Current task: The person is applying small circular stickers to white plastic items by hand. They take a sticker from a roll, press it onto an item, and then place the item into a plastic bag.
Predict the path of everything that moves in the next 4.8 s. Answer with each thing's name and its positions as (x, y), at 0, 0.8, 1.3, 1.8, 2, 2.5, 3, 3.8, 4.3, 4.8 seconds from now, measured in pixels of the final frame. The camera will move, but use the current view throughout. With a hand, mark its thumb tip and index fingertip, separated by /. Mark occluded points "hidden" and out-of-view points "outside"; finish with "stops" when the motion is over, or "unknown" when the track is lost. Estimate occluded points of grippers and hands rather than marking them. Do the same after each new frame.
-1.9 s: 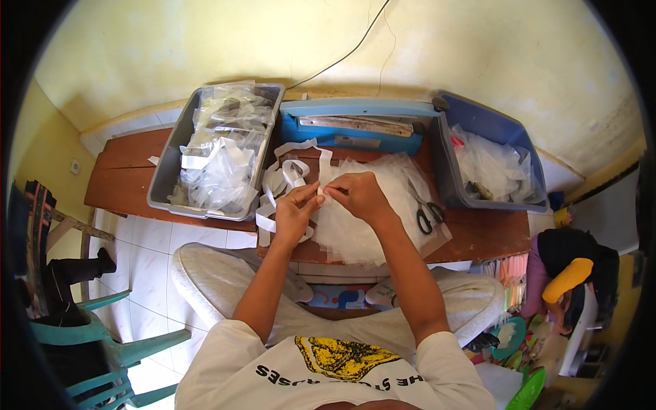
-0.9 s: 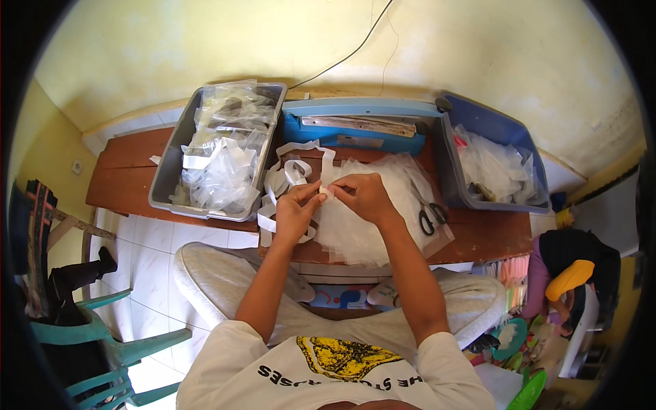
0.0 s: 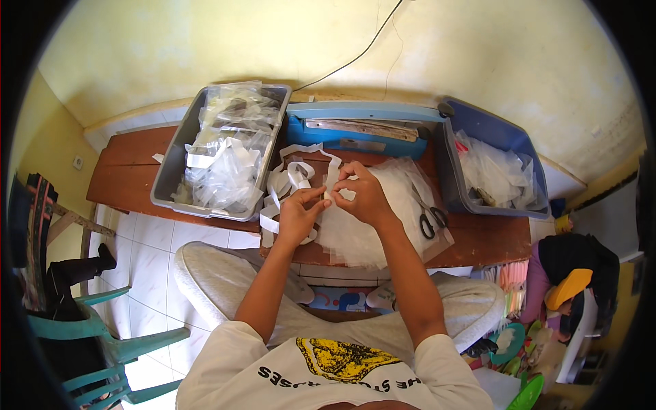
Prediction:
small round sticker: (331, 194) (365, 203) (368, 209) stops
left hand: (328, 203)/(323, 188) (326, 209)/(324, 196) (359, 235)/(363, 218) (358, 234)/(362, 219) (358, 233)/(362, 220) (362, 230)/(363, 207) (361, 230)/(360, 205) unknown
right hand: (336, 196)/(337, 191) (369, 205)/(374, 205) (373, 213)/(377, 212) (375, 218)/(374, 212) (375, 218)/(375, 211) (371, 207)/(377, 194) (368, 214)/(378, 194) (367, 218)/(377, 196) (369, 209)/(380, 197) (370, 208)/(379, 198)

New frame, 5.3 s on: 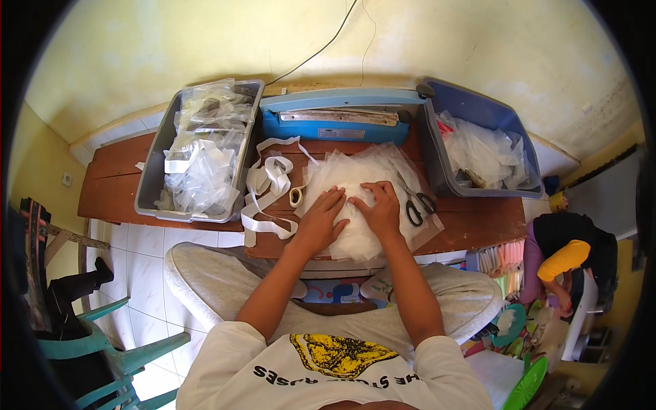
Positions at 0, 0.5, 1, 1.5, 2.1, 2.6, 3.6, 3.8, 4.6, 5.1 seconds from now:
translucent plastic bag: hidden hidden hidden hidden hidden (480, 147) (463, 144) (463, 143) (474, 138) (389, 164)

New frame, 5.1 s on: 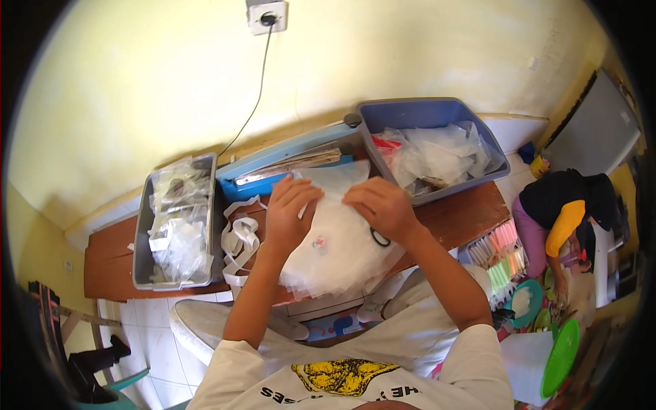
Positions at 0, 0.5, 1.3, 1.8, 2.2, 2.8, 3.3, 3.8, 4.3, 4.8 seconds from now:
translucent plastic bag: (334, 200) (323, 231) (324, 231) (329, 230) (329, 233) (334, 240) (329, 245) (325, 246) (319, 241) (319, 241)
left hand: (316, 199)/(320, 192) (314, 242)/(315, 237) (311, 244)/(313, 238) (309, 246)/(315, 240) (303, 246)/(306, 243) (334, 260)/(333, 241) (300, 249)/(311, 248) (301, 249)/(313, 241) (321, 234)/(318, 213) (319, 236)/(313, 216)
right hand: (351, 203)/(350, 199) (331, 252)/(330, 238) (347, 230)/(337, 221) (369, 222)/(355, 214) (371, 225)/(358, 217) (355, 243)/(352, 237) (349, 254)/(349, 252) (339, 268)/(343, 266) (326, 238)/(327, 214) unknown

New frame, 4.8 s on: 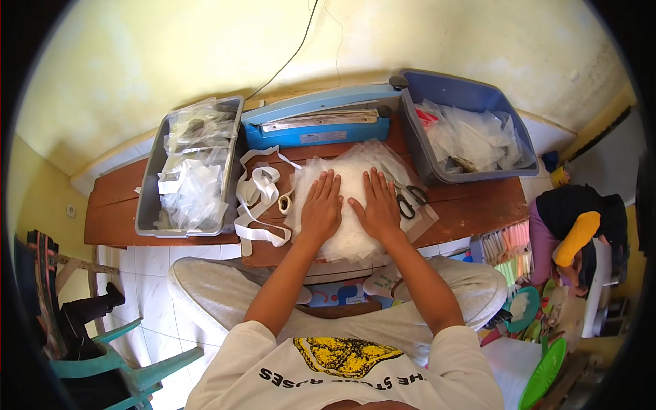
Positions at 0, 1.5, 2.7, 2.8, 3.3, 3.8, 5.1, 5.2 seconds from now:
small round sticker: hidden hidden hidden hidden (307, 186) (295, 180) (296, 189) (297, 190)
left hand: (340, 197)/(337, 175) (286, 187)/(281, 168) (291, 191)/(286, 181) (294, 195)/(289, 182) (300, 201)/(298, 185) (294, 195)/(289, 180) (296, 196)/(291, 185) (296, 196)/(291, 186)

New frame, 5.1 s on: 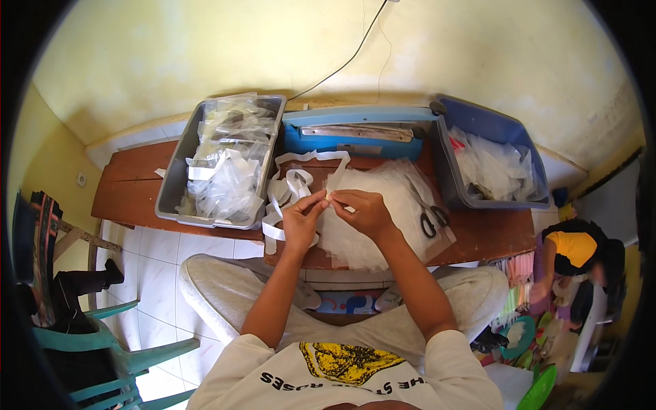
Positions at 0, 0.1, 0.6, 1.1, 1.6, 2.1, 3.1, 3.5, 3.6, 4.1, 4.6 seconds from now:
small round sticker: (329, 196) (329, 196) (329, 196) (325, 196) (329, 198) (337, 197) (374, 219) stops
left hand: (327, 202)/(323, 191) (327, 202)/(323, 191) (324, 202)/(322, 193) (322, 201)/(318, 192) (326, 204)/(322, 196) (325, 205)/(322, 195) (360, 235)/(360, 215) (360, 237)/(359, 217) (360, 237)/(359, 217) (360, 236)/(360, 216) (363, 231)/(360, 218)
right hand: (335, 203)/(334, 197) (334, 204)/(333, 197) (334, 204)/(333, 196) (332, 202)/(332, 197) (335, 201)/(339, 199) (341, 199)/(345, 196) (377, 218)/(382, 218) (374, 219)/(377, 220) (373, 220)/(376, 220) (373, 222)/(375, 219) (376, 213)/(380, 204)

